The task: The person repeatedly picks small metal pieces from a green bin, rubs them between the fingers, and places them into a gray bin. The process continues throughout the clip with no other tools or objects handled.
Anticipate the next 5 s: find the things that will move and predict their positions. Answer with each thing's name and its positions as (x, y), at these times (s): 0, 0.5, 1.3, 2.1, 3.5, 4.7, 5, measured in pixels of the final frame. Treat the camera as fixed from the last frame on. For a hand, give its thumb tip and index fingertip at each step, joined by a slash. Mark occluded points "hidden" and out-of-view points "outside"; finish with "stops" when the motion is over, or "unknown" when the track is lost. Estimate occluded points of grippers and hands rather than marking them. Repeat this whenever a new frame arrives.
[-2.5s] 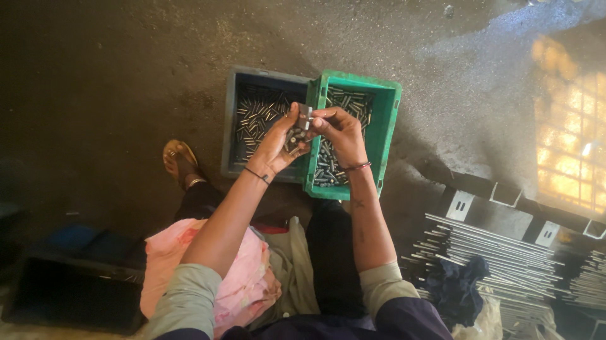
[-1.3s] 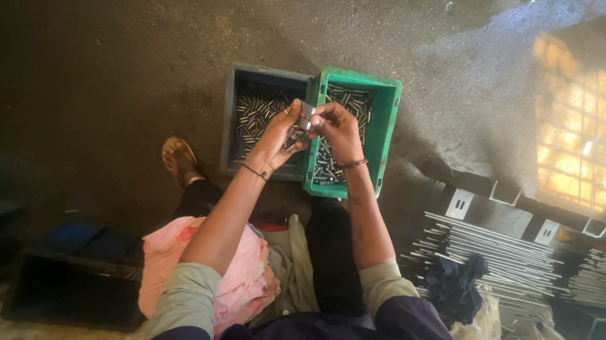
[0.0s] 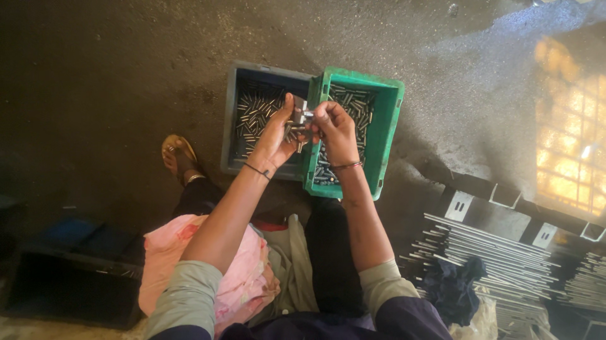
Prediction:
slotted metal gauge block: (300, 110) (302, 114) (273, 99) (300, 112) stops
handful of short metal pins: (296, 136) (294, 136) (276, 120) (294, 136) stops
left hand: (286, 95)/(308, 111) (287, 96)/(308, 112) (254, 88)/(272, 100) (286, 96)/(307, 112) (289, 98)/(303, 113) (282, 95)/(304, 109) (284, 97)/(311, 109)
right hand: (320, 110)/(318, 112) (320, 109)/(309, 112) (302, 126)/(300, 117) (310, 118)/(308, 112) stops

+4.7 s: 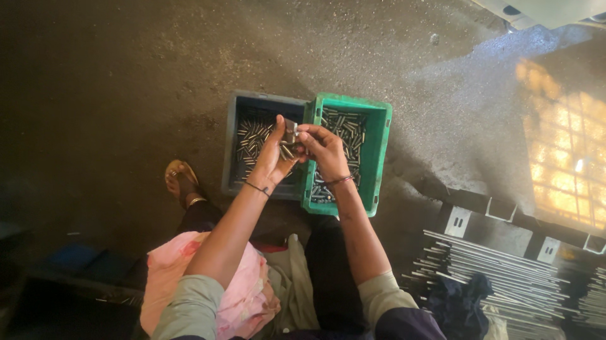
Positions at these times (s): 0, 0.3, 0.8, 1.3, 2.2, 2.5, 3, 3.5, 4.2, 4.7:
left hand: (276, 118)/(297, 131) (278, 120)/(304, 130) (271, 115)/(298, 123) (268, 114)/(299, 119) (281, 118)/(307, 127) (273, 117)/(306, 120) (270, 117)/(301, 122) (277, 120)/(305, 127) (276, 115)/(311, 122) (275, 117)/(307, 122)
right hand: (303, 136)/(299, 130) (303, 137)/(300, 130) (303, 137)/(301, 133) (297, 140)/(298, 135) (302, 137)/(298, 135) (307, 130)/(303, 134) (307, 137)/(310, 135) (303, 136)/(297, 133) (294, 150)/(297, 146) (306, 135)/(308, 130)

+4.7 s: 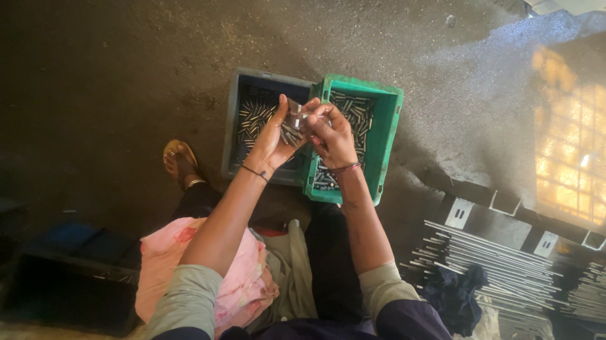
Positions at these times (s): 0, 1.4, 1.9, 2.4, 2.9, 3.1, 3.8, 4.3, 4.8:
left hand: (280, 97)/(314, 104) (268, 95)/(301, 101) (283, 93)/(315, 101) (274, 95)/(309, 96) (284, 99)/(314, 108) (285, 98)/(315, 107) (281, 96)/(316, 104) (283, 101)/(311, 105) (285, 99)/(318, 107)
right hand: (313, 118)/(316, 113) (304, 124)/(301, 120) (313, 118)/(309, 114) (306, 119)/(305, 113) (307, 121)/(306, 118) (311, 118)/(307, 118) (313, 121)/(310, 114) (304, 129)/(304, 120) (313, 120)/(311, 119)

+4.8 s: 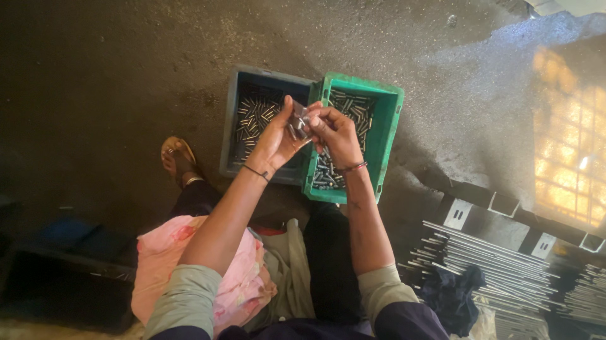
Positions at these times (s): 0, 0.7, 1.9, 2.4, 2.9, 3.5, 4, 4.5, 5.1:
slotted metal gauge block: (298, 114) (295, 115) (302, 117) (298, 116) (303, 118) (278, 105) (294, 113) stops
left hand: (285, 97)/(318, 105) (282, 98)/(317, 101) (291, 98)/(303, 113) (286, 99)/(304, 114) (289, 98)/(304, 113) (264, 88)/(298, 90) (279, 95)/(307, 101) stops
right hand: (312, 119)/(311, 118) (310, 120)/(309, 118) (313, 116)/(305, 114) (306, 121)/(305, 114) (316, 111)/(307, 113) (301, 121)/(304, 113) (306, 122)/(306, 114) (299, 127)/(301, 120) (306, 121)/(304, 112)

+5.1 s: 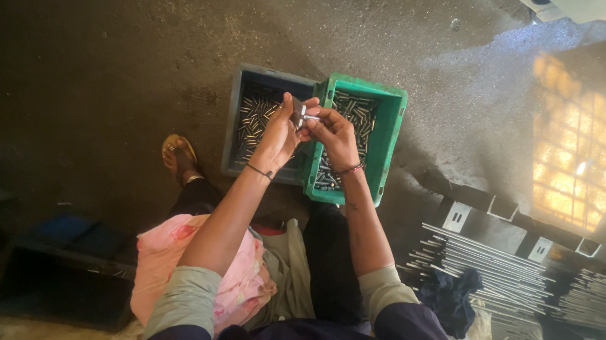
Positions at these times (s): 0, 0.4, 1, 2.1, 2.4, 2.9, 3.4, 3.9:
slotted metal gauge block: (298, 112) (300, 113) (281, 105) (305, 110) (305, 109) (308, 112) (320, 111) (313, 101)
handful of short metal pins: hidden hidden hidden hidden (337, 163) (368, 146) (348, 137) (305, 137)
left hand: (285, 94)/(314, 101) (286, 96)/(309, 101) (263, 95)/(281, 100) (290, 104)/(304, 110) (290, 102)/(303, 109) (294, 107)/(304, 116) (302, 112)/(324, 113) (293, 103)/(320, 114)
right hand: (312, 122)/(310, 113) (313, 122)/(309, 113) (329, 121)/(326, 111) (321, 181)/(330, 151) (321, 172)/(330, 149) (383, 136)/(373, 133) (377, 125)/(360, 125) (309, 151)/(300, 141)

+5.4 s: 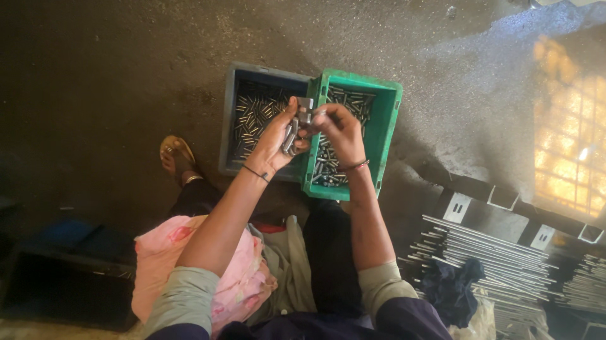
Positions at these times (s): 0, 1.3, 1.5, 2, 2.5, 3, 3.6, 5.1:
slotted metal gauge block: (305, 110) (301, 106) (300, 106) (301, 107) (305, 112) (284, 99) (301, 116) (303, 118)
handful of short metal pins: (292, 138) (291, 136) (290, 136) (290, 136) (292, 141) (281, 124) (293, 141) (291, 143)
left hand: (289, 98)/(303, 111) (285, 97)/(304, 115) (284, 98)/(302, 111) (286, 98)/(298, 109) (290, 101)/(310, 112) (267, 95)/(282, 104) (286, 100)/(308, 119) (287, 99)/(309, 110)
right hand: (317, 121)/(318, 112) (317, 118)/(313, 106) (318, 112)/(313, 106) (304, 126)/(307, 123) (321, 117)/(323, 109) (283, 138)/(291, 126) (315, 117)/(313, 115) (323, 110)/(311, 112)

